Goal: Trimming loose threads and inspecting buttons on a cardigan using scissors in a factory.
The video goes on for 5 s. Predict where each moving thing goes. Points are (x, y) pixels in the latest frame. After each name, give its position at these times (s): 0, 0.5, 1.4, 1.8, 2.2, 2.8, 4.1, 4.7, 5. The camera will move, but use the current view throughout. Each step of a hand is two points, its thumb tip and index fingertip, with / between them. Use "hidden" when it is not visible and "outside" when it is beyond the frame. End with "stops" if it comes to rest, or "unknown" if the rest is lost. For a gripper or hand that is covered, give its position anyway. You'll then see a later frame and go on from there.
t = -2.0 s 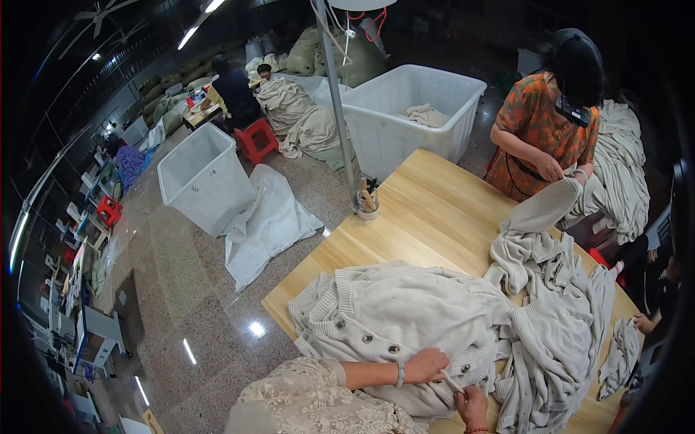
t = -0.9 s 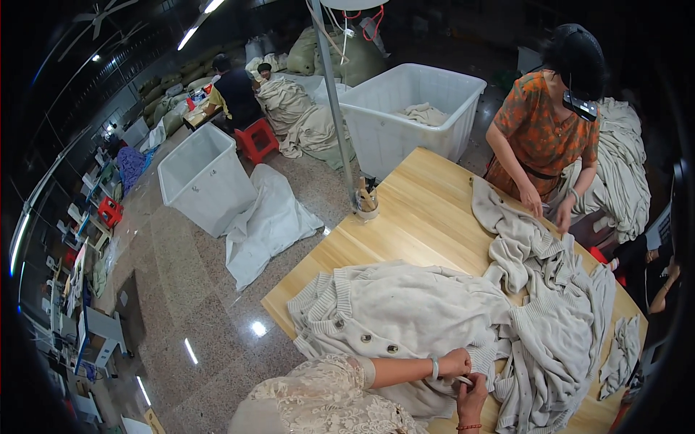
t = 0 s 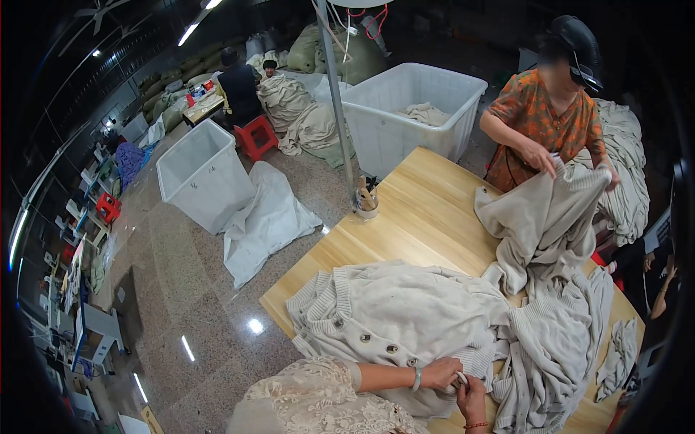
beige buttoned cardigan: (418, 325) (417, 326) (417, 323) (420, 331) (426, 337) (428, 339) (434, 341) stops
left hand: (455, 376)/(458, 372) (455, 376)/(457, 373) (455, 381)/(456, 374) (408, 352)/(424, 341) (447, 422)/(463, 412) (421, 391)/(442, 342) (426, 381)/(442, 351) (424, 383)/(439, 355) unknown
right hand: (462, 386)/(464, 377) (467, 389)/(464, 383) (455, 384)/(460, 382) (491, 373)/(490, 367) (440, 386)/(466, 351) (436, 393)/(459, 360) (438, 380)/(457, 353) (438, 382)/(454, 359) (443, 383)/(458, 362)

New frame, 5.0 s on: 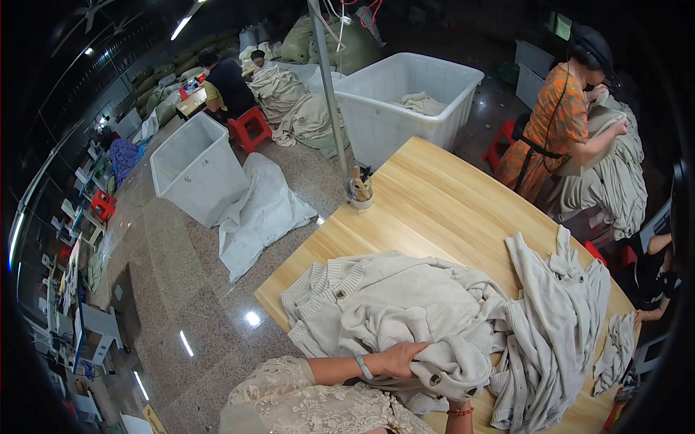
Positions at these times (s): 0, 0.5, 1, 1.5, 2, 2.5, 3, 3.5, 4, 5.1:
beige buttoned cardigan: (434, 334) (440, 340) (473, 322) (458, 265) (512, 342) (529, 371) (467, 360) (456, 355) (468, 207) hidden
right hand: (440, 377)/(455, 354) (445, 368)/(458, 349) (440, 368)/(451, 348) (389, 376)/(403, 353) (447, 347)/(452, 339) (457, 347)/(459, 341) (457, 348)/(456, 343) (458, 351)/(454, 349) (480, 346)/(470, 347) (430, 358)/(425, 357)

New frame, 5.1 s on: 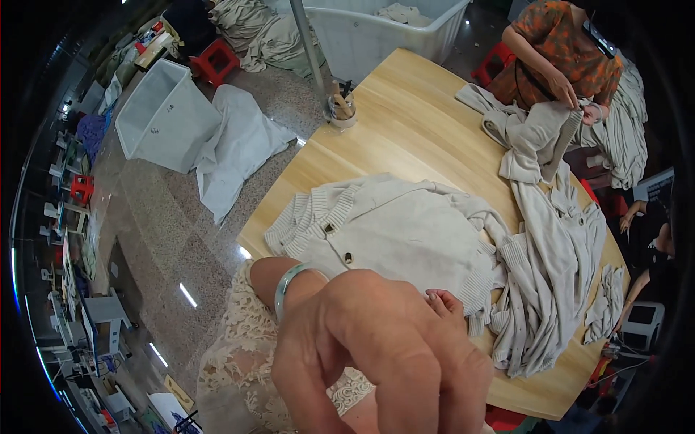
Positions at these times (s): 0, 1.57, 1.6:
beige buttoned cardigan: (396, 233) (406, 259) (408, 259)
left hand: outside (322, 215)/(334, 209) (322, 210)/(333, 203)
right hand: (431, 294)/(426, 292) (498, 283)/(498, 264) (502, 281)/(502, 261)

